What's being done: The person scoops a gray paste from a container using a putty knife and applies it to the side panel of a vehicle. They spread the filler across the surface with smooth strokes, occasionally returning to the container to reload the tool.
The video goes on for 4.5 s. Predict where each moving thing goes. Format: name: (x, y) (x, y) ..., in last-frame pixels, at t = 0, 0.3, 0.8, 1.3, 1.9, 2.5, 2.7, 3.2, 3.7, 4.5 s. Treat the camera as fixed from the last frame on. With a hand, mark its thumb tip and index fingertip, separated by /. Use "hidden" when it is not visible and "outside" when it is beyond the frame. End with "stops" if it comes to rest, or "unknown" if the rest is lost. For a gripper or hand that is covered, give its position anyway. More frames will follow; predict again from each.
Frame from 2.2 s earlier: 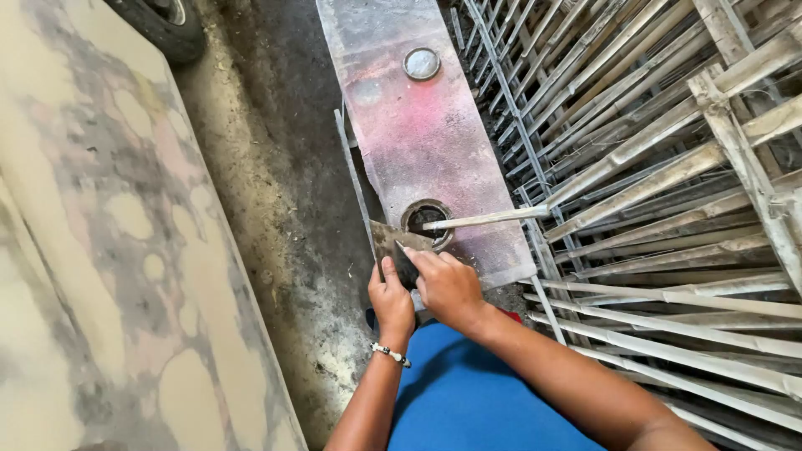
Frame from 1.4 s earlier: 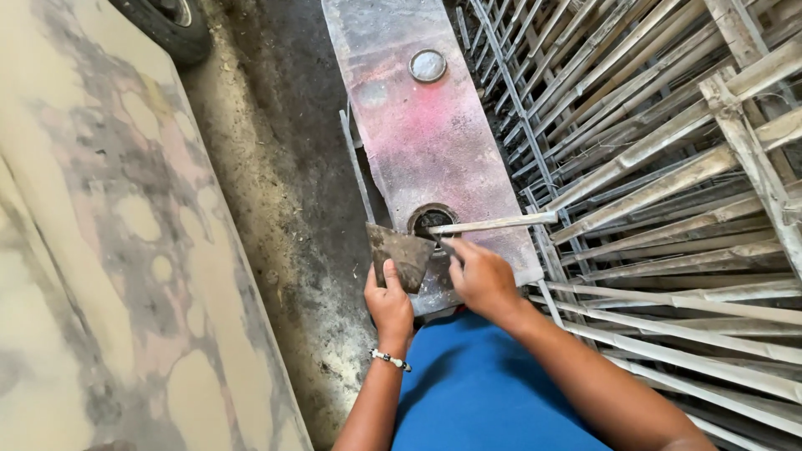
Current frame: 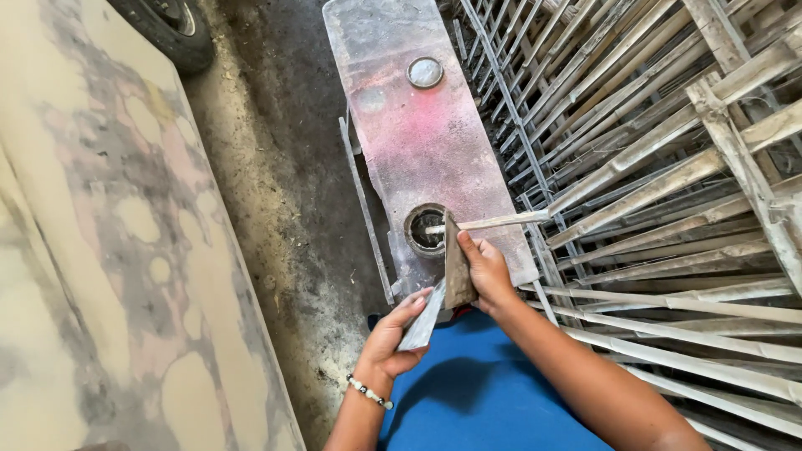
flat metal putty scraper: (424, 319) (432, 303) (416, 272) (416, 267) (415, 272) (398, 281) (401, 277) (407, 267) (402, 308) (385, 270)
flat metal putty scraper: (456, 266) (452, 270) (443, 317) (463, 281) (447, 260) (459, 281) (457, 277) (423, 264) (464, 253) (503, 300)
left hand: (420, 301)/(430, 289) (429, 286)/(431, 291) (409, 265)/(415, 270) (397, 258)/(395, 254) (400, 257)/(390, 249) (386, 276)/(372, 268) (374, 268)/(377, 263) (394, 274)/(394, 264) (373, 303)/(371, 292) (361, 273)/(368, 266)
right hand: (466, 234)/(459, 249) (453, 246)/(454, 264) (436, 282)/(439, 299) (468, 285)/(467, 274) (453, 262)/(450, 250) (471, 266)/(466, 270) (466, 281)/(459, 265) (444, 295)/(434, 271) (493, 233)/(478, 226) (527, 283)/(513, 271)

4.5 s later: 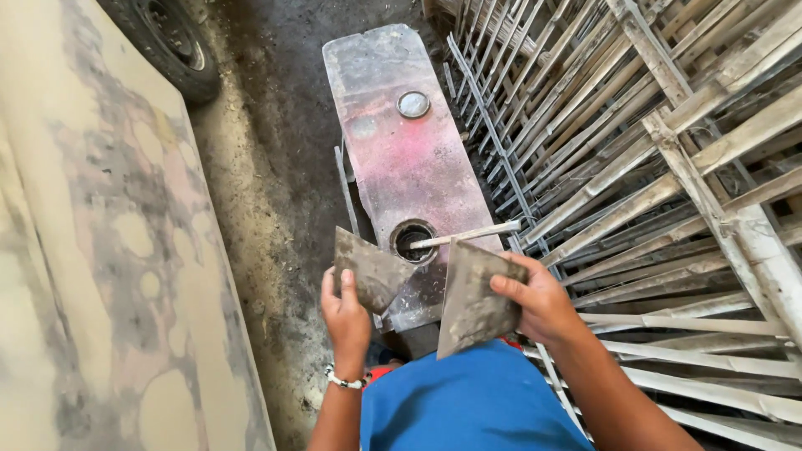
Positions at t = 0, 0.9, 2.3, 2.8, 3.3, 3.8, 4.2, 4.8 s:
flat metal putty scraper: (370, 269) (384, 283) (394, 320) (392, 322) (409, 320) (409, 312) (399, 300) (385, 275)
flat metal putty scraper: (476, 298) (378, 344) (397, 296) (440, 269) (438, 310) (447, 289) (453, 323) (423, 297)
left hand: (346, 270)/(354, 265) (380, 273)/(424, 276) (403, 292)/(416, 308) (399, 305)/(412, 318) (425, 294)/(428, 313) (420, 290)/(427, 309) (403, 277)/(410, 291) (359, 258)/(356, 264)
right hand: (498, 281)/(487, 273) (404, 367)/(380, 357) (409, 328)/(389, 296) (443, 257)/(443, 250) (426, 286)/(427, 284) (440, 269)/(439, 277) (445, 301)/(446, 301) (445, 318)/(424, 301)

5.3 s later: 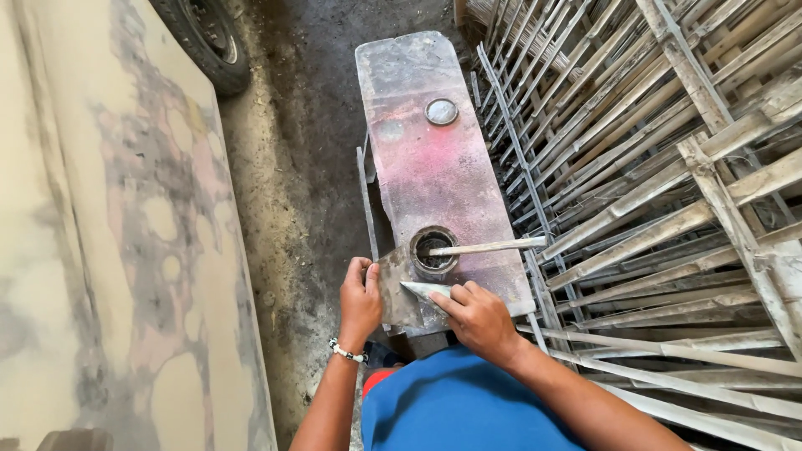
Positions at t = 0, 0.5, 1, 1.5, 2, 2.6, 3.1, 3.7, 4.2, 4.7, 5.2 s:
flat metal putty scraper: (397, 283) (402, 281) (400, 283) (393, 315) (395, 316) (403, 307) (420, 332) (419, 330) (432, 306) (458, 330) (465, 341)
flat metal putty scraper: (427, 293) (434, 274) (447, 269) (452, 292) (454, 324) (536, 329) (514, 331) (507, 322) (495, 319) (514, 329) (508, 332)
long wooden stirring stick: (487, 247) (487, 247) (487, 247) (487, 247) (487, 247) (487, 247) (478, 273) (476, 262) (461, 266) (468, 281) (466, 285)
left hand: (375, 264)/(372, 270) (371, 262)/(367, 267) (371, 268)/(367, 273) (374, 296)/(364, 301) (377, 308)/(382, 314) (379, 304)/(384, 298) (402, 322)/(408, 315) (405, 321)/(410, 313) (426, 304)/(422, 293) (448, 338)/(449, 325) (463, 345)/(455, 346)
right hand: (448, 313)/(431, 293) (453, 294)/(439, 273) (462, 274)/(459, 264) (466, 292)/(463, 285) (475, 318)/(470, 316) (523, 276)/(516, 282) (489, 269)/(485, 273) (478, 262)/(479, 263) (462, 263)/(466, 266) (468, 273)/(472, 281) (457, 275)/(468, 281)

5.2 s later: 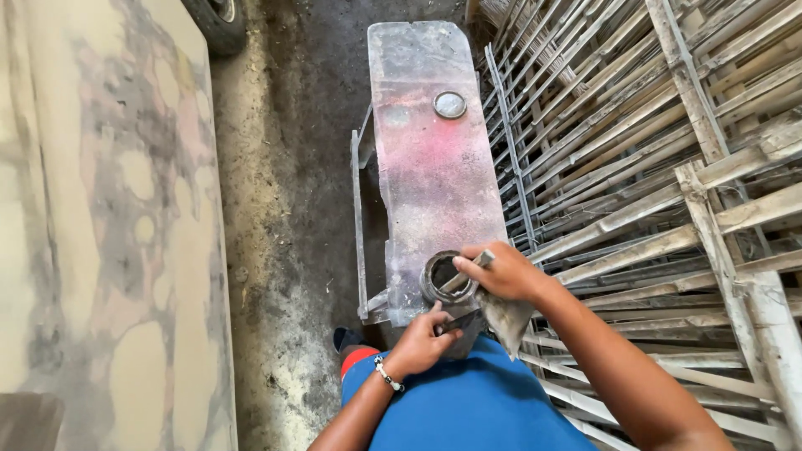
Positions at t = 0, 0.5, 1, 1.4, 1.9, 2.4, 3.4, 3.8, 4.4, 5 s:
flat metal putty scraper: (460, 330) (454, 328) (448, 333) (449, 327) (445, 336) (428, 326) (400, 317) (402, 316) (405, 314) (397, 300)
flat metal putty scraper: (505, 319) (503, 313) (490, 320) (502, 307) (489, 329) (494, 327) (489, 333) (508, 339) (518, 329) (566, 347)
long wooden stirring stick: (465, 272) (485, 260) (468, 268) (481, 256) (467, 272) (471, 273) (462, 275) (470, 276) (483, 271) (519, 276)
left hand: (458, 333)/(450, 334) (446, 329)/(440, 316) (442, 333)/(447, 323) (441, 324)/(433, 302) (438, 332)/(437, 324) (414, 320)/(419, 313) (388, 319)/(391, 309) (388, 318)/(392, 308) (393, 316)/(397, 310) (378, 301)/(383, 289)
right hand: (457, 262)/(467, 268) (485, 246)/(489, 258) (462, 257)/(469, 268) (480, 243)/(480, 258) (466, 255)/(473, 267) (470, 255)/(476, 269) (457, 276)/(463, 274) (467, 286)/(470, 273) (494, 261)/(487, 268) (553, 265)/(539, 275)

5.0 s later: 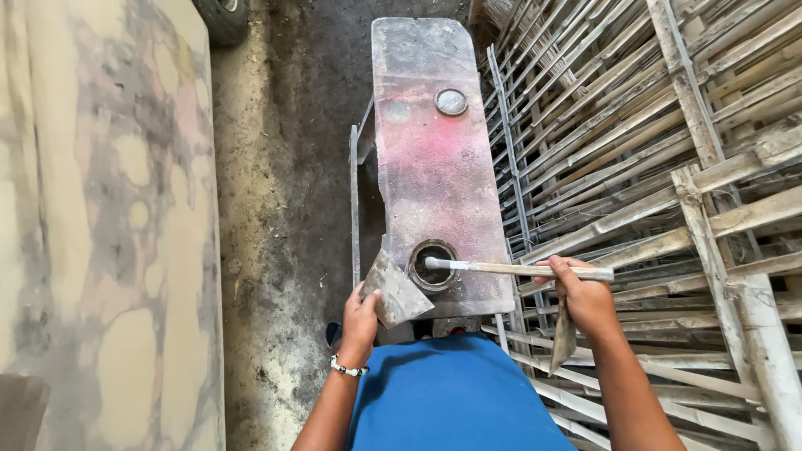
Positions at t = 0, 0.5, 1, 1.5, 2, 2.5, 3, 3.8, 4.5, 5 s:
flat metal putty scraper: (396, 292) (411, 279) (411, 276) (415, 286) (419, 292) (415, 282) (413, 281) (399, 296) (344, 367) outside
flat metal putty scraper: (563, 338) (593, 351) (597, 391) (605, 397) (595, 388) (585, 359) (600, 362) (510, 336) (442, 334) hidden
long wooden stirring stick: (518, 269) (528, 277) (520, 307) (525, 317) (532, 310) (530, 295) (543, 288) (483, 256) stops
left hand: (377, 291)/(383, 280) (375, 269)/(397, 268) (376, 265)/(398, 258) (384, 269)/(405, 268) (387, 268)/(409, 268) (381, 265)/(402, 263) (381, 266)/(398, 270) (362, 283)/(384, 281) (293, 355)/(320, 343) outside
right hand: (552, 259)/(538, 268) (576, 272)/(557, 273) (572, 326)/(560, 313) (571, 341)/(558, 322) (580, 321)/(576, 313) (585, 289)/(572, 307) (604, 283)/(588, 300) (512, 276)/(501, 305) (447, 318)/(441, 320) (478, 371)/(472, 354)

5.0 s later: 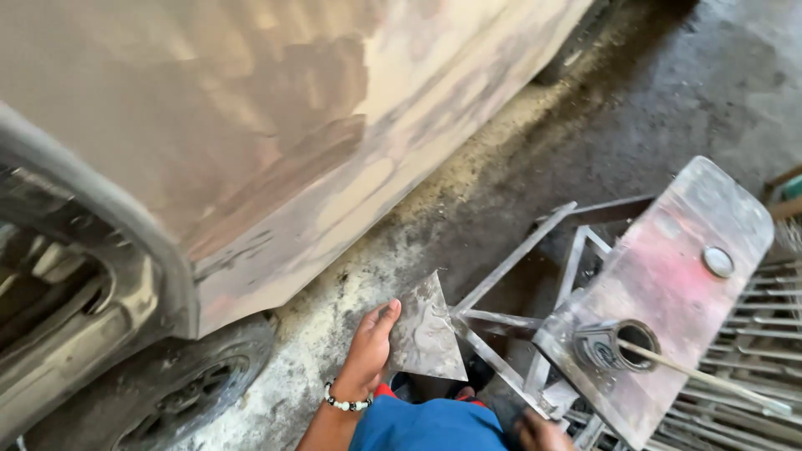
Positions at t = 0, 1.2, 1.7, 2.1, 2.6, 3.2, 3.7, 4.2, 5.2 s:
flat metal putty scraper: (425, 331) (318, 313) (297, 227) (312, 211) (324, 199) (313, 249) (327, 236) (341, 234) (326, 201)
flat metal putty scraper: hidden (370, 282) (417, 247) (386, 232) (374, 223) (347, 179) (379, 210) (397, 217) (341, 202)
left hand: (394, 305)/(403, 301) (276, 309)/(293, 308) (256, 247)/(283, 255) (301, 236)/(292, 215) (340, 225)/(317, 197) (278, 267)/(288, 250) (286, 249)/(300, 233) (299, 242)/(313, 231) (320, 234)/(321, 212)
right hand: (522, 425)/(525, 410) (389, 307)/(381, 297) (429, 243)/(426, 225) (395, 221)/(388, 203) (378, 216)/(369, 199) (362, 177)/(354, 172) (387, 222)/(347, 205) (401, 233)/(367, 209) (371, 222)/(327, 196)

